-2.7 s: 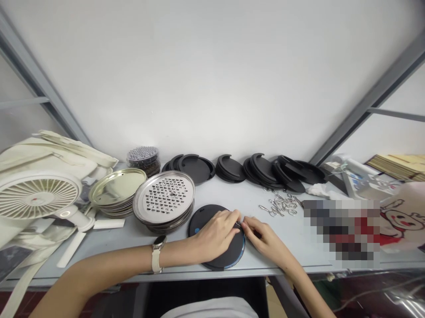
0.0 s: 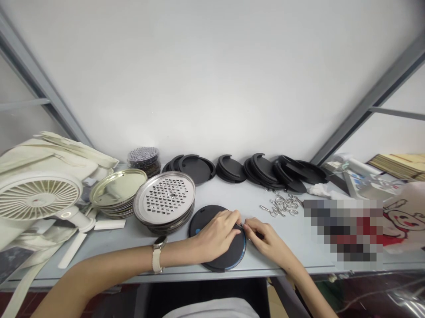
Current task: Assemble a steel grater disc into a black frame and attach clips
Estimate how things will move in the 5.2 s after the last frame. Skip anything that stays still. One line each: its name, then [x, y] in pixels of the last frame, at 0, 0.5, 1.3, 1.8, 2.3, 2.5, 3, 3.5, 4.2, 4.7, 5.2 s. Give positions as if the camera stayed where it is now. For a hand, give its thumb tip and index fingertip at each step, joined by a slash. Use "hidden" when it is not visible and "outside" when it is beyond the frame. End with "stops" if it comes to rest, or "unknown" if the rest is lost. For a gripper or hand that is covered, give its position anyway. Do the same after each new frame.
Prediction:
left hand: [237, 231]/[241, 229] [237, 231]/[241, 229] [237, 231]/[240, 229] [238, 232]/[240, 230] [239, 234]/[242, 231] [238, 232]/[243, 230] [237, 231]/[243, 227] [236, 231]/[244, 227] [234, 229]/[245, 217] [238, 231]/[245, 224] [236, 229]/[244, 224]

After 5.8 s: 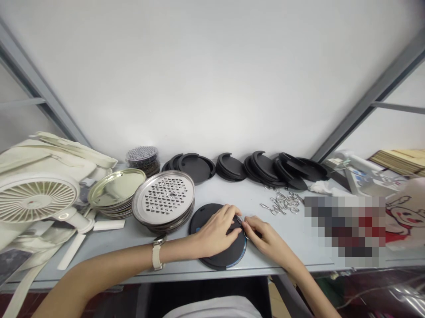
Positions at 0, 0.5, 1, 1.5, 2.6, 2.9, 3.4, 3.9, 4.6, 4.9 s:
left hand: [239, 229]/[243, 219] [241, 230]/[247, 220] [239, 226]/[247, 222] [241, 234]/[248, 227] [241, 233]/[249, 228] [239, 231]/[247, 226] [239, 232]/[243, 216] [241, 231]/[246, 224] stops

